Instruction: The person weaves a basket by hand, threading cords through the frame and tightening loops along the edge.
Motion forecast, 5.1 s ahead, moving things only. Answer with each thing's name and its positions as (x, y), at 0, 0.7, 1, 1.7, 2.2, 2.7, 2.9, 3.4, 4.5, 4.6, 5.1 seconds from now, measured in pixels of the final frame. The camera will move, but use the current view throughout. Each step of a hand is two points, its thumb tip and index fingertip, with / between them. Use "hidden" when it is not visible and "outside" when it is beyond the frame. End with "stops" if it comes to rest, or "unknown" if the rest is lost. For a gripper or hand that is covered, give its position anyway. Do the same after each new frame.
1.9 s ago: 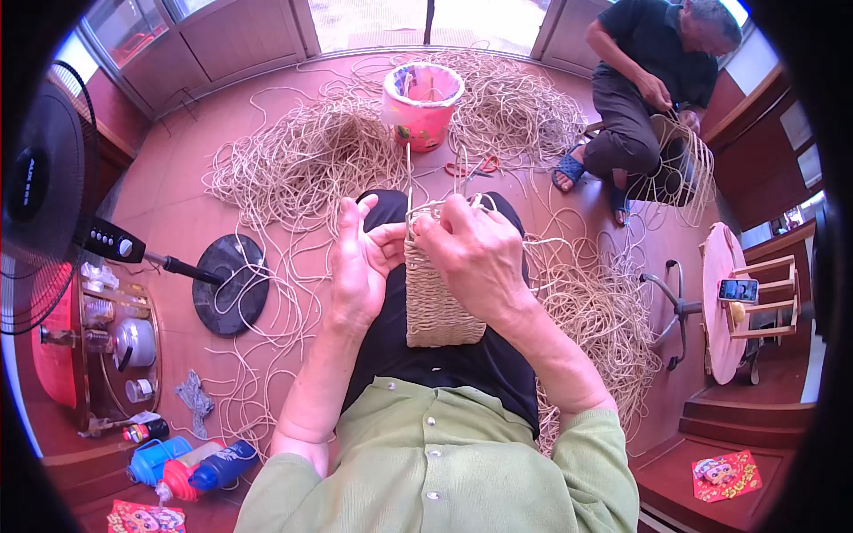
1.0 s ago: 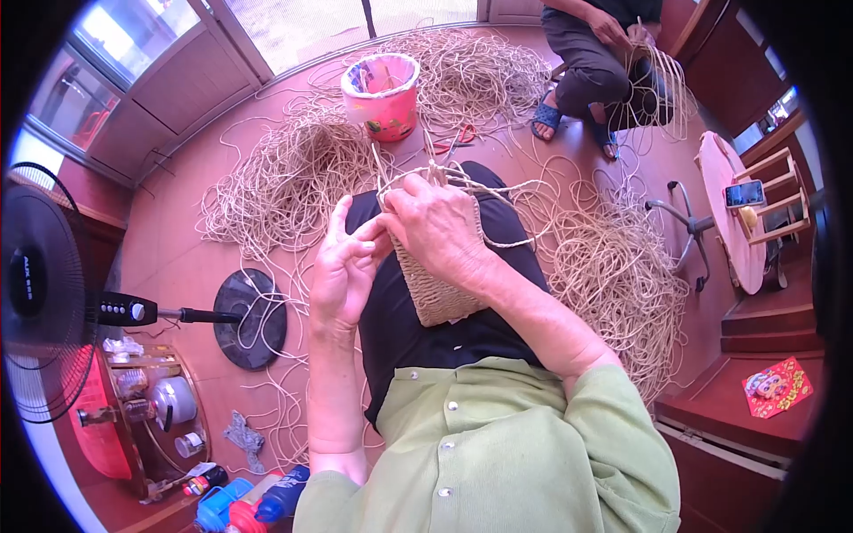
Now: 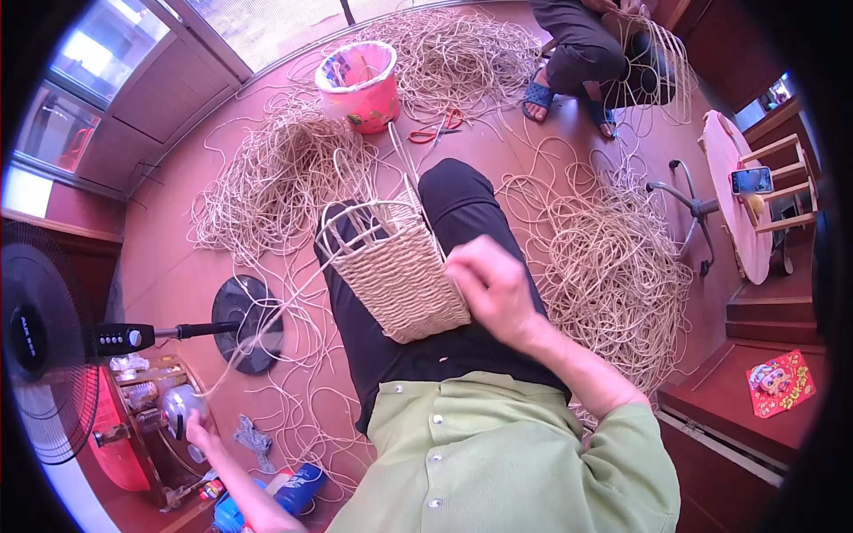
partly woven basket: (400, 273) (397, 273) (376, 270) (386, 276) (390, 287) (418, 303) (432, 303) (400, 285) (382, 295) (356, 298) (356, 298)
beige weaving cord: (273, 320) (335, 279) (323, 272) (369, 203) (329, 292) (321, 304) (338, 292) (599, 215) (477, 236) (485, 259) (414, 342)
left hand: (190, 410)/(195, 411) (318, 294)/(322, 289) (313, 286)/(318, 285) (363, 226)/(373, 229) (363, 233)/(360, 216) (375, 250)/(387, 245) (386, 241)/(399, 236) (325, 236)/(336, 240) (300, 275)/(309, 262) (395, 305)/(402, 288) (405, 346)/(421, 320)
right hand: (450, 269)/(454, 264) (434, 243)/(422, 219) (398, 249)/(371, 227) (385, 243)/(356, 225) (384, 274)/(380, 261) (456, 267)/(447, 253) (424, 249)/(424, 242) (763, 247)/(767, 250) (561, 298)/(559, 301) (610, 322)/(613, 330) (440, 342)/(431, 323)

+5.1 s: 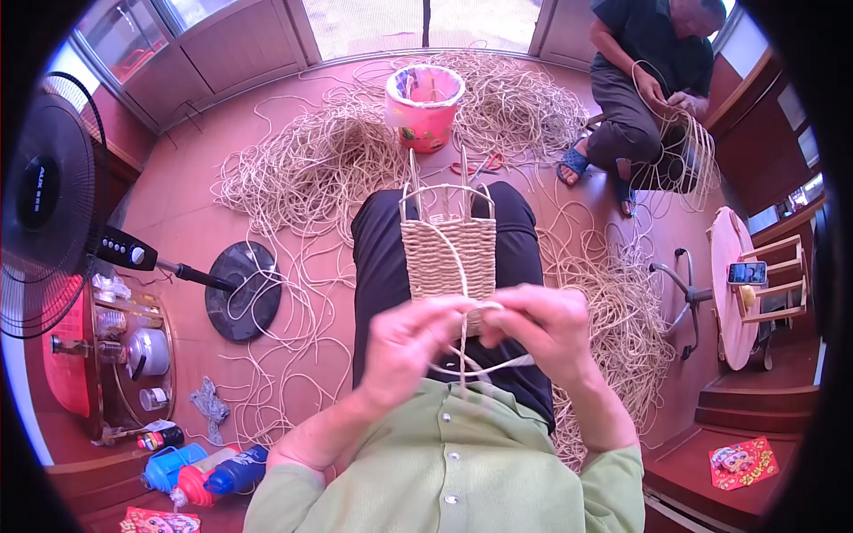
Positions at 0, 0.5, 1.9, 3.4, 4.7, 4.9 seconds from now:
partly woven basket: (450, 260) (441, 266) (508, 229) (438, 264) (477, 259) (482, 274)
beige weaving cord: (464, 313) (394, 326) (497, 241) (484, 223) (530, 208) (577, 198)
left hand: (456, 314)/(472, 297) (396, 208)/(405, 210) (471, 228)/(476, 217) (364, 228)/(363, 219) (476, 229)/(471, 211) (466, 224)/(460, 214)
right hand: (488, 316)/(483, 300) (430, 222)/(424, 203) (518, 185)/(508, 188) (495, 228)/(499, 233) (546, 217)/(546, 219) (517, 208)/(509, 205)

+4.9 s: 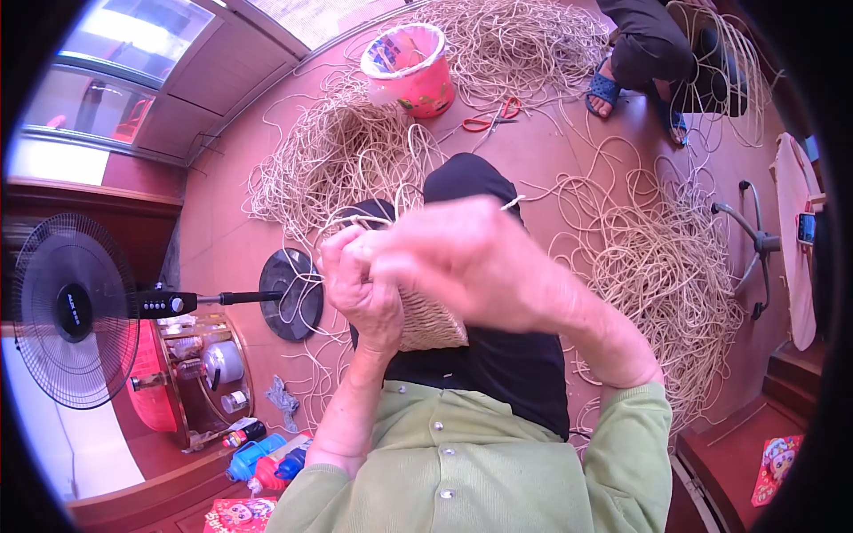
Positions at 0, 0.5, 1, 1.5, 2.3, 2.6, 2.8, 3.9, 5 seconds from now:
partly woven basket: (424, 306) (419, 296) (431, 302) (452, 307) (406, 282) (421, 264) (414, 266) (396, 288) (370, 209)
beige weaving cord: (510, 204) (406, 261) (437, 264) (430, 241) (503, 264) (484, 238) (437, 239) (367, 209) (594, 245)
left hand: (397, 249)/(386, 240) (382, 223)/(369, 225) (402, 258)/(381, 213) (435, 291)/(401, 236) (393, 285)/(341, 236) (409, 278)/(338, 225) (402, 278)/(330, 229) (380, 258)/(372, 252) (388, 257)/(399, 252)
right hand: (387, 262)/(389, 252) (405, 224)/(393, 237) (436, 215)/(425, 227) (467, 247)/(461, 243) (732, 248)/(747, 258) (533, 227)/(536, 193) (463, 241)/(466, 223) (388, 227)/(372, 215) (776, 312)/(766, 295)

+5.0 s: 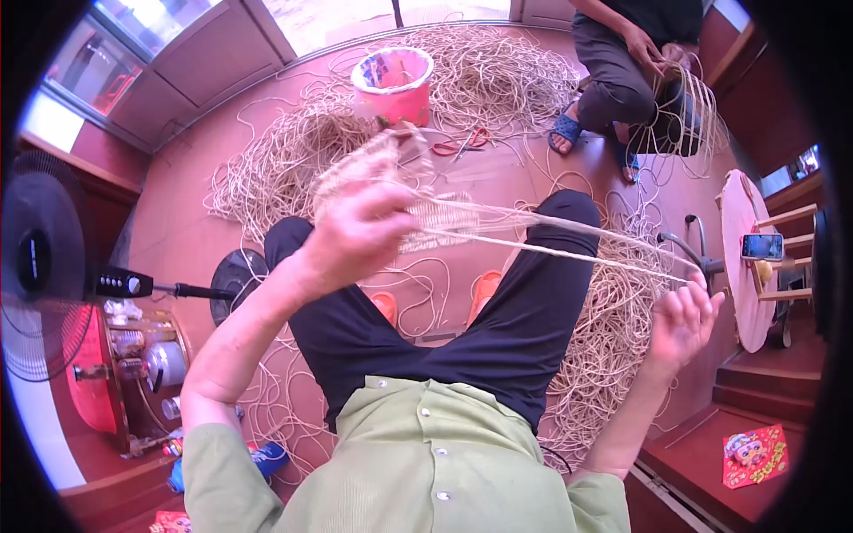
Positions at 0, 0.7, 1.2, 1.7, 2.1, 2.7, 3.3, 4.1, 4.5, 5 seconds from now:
partly woven basket: (386, 187) (368, 226) (371, 196) (443, 194) (447, 201) (432, 201) (429, 209) (435, 214) (425, 210) (430, 226)
beige weaving cord: (560, 247) (567, 252) (502, 269) (424, 328) (426, 305) (396, 311) (456, 320) (463, 257) (480, 240) (457, 248)
left hand: (394, 233)/(410, 226) (382, 247)/(400, 242) (362, 237)/(373, 233) (415, 274)/(408, 248) (427, 290)/(429, 267) (416, 284)/(410, 272) (402, 282)/(402, 268) (411, 279)/(416, 265) (400, 276)/(407, 266) (408, 303)/(423, 293)
right hand: (721, 292)/(710, 278) (440, 280)/(449, 238) (395, 270)/(383, 269) (429, 297)/(419, 293) (405, 340)/(413, 332) (371, 351)/(380, 346) (465, 376)/(495, 355) (431, 343)/(432, 324) (412, 272)/(405, 263) (428, 316)/(422, 316)

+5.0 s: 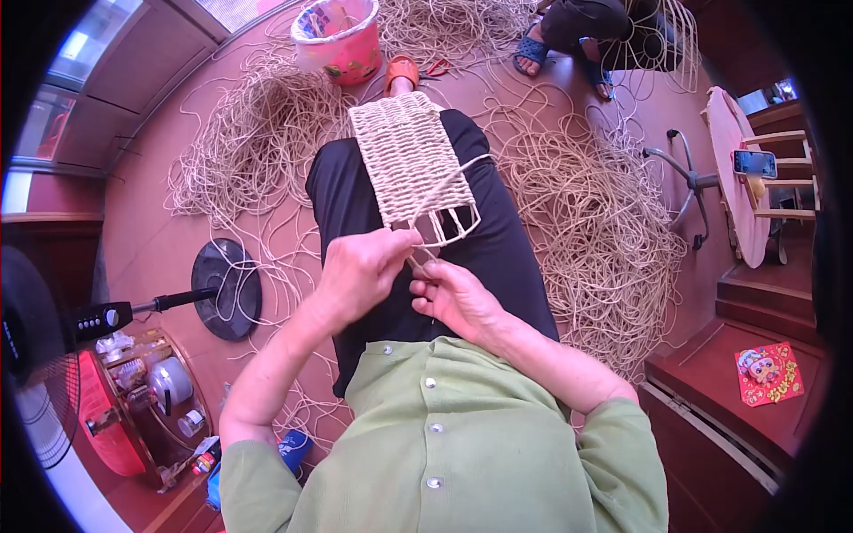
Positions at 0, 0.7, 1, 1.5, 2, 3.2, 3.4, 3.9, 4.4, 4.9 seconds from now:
partly woven basket: (411, 163) (400, 163) (400, 163) (400, 163) (399, 159) (394, 171) (397, 171) (392, 169) stops
beige weaving cord: (446, 183) (527, 310) (455, 353) (420, 226) (499, 175) (430, 208) (434, 203) (532, 269) (552, 279) (433, 271)
left hand: (403, 256)/(418, 241) (398, 328)/(386, 324) (443, 341)/(442, 320) (386, 261)/(371, 242) (388, 237)/(385, 229) (417, 289)/(428, 270) (400, 272)/(408, 253) (399, 265)/(396, 248) (407, 282)/(403, 279) (392, 274)/(389, 248)
right hand: (427, 265)/(420, 267) (695, 249)/(704, 243) (415, 274)/(404, 257) (441, 210)/(430, 216) (481, 150)/(471, 145) (434, 269)/(426, 266) (428, 272)/(422, 271) (725, 309)/(705, 291) (815, 254)/(806, 226) (462, 285)/(460, 263)

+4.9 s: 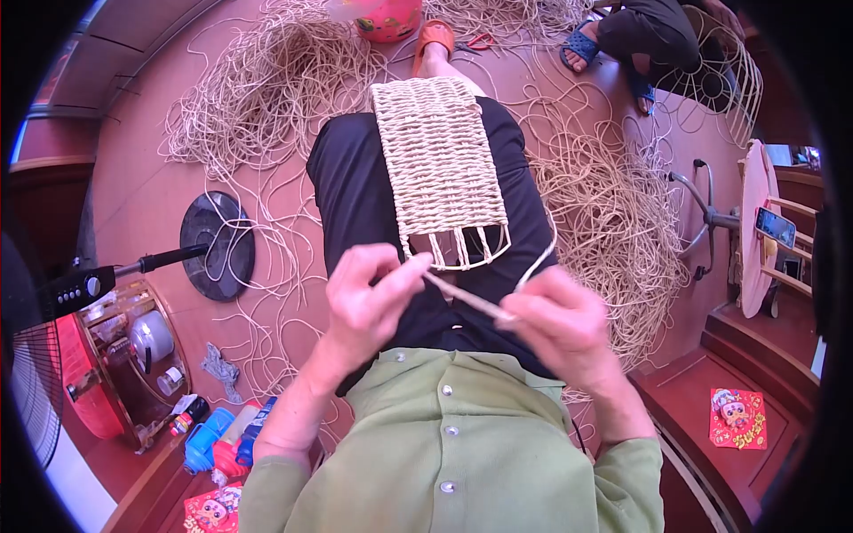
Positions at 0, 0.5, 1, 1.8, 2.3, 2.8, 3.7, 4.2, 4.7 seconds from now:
partly woven basket: (439, 163) (441, 164) (444, 158) (446, 163) (449, 172) (445, 183) (443, 176) (456, 175) (453, 173)
beige weaving cord: (473, 300) (445, 287) (479, 192) (472, 192) (454, 314) (602, 395) (435, 313) (466, 321) (527, 294)
left hand: (421, 289)/(426, 265) (410, 268)/(413, 250) (418, 244)/(417, 227) (415, 272)/(424, 262) (411, 296)/(429, 264) (471, 363)/(468, 350) (420, 283)/(428, 255) (431, 305)/(446, 268) (454, 367)/(484, 329)
right hand: (502, 322)/(508, 302) (456, 273)/(450, 253) (427, 255)/(414, 219) (437, 271)/(426, 262) (484, 365)/(481, 365) (771, 405)/(772, 394) (450, 285)/(449, 266) (436, 280)/(424, 259) (606, 321)/(600, 320)

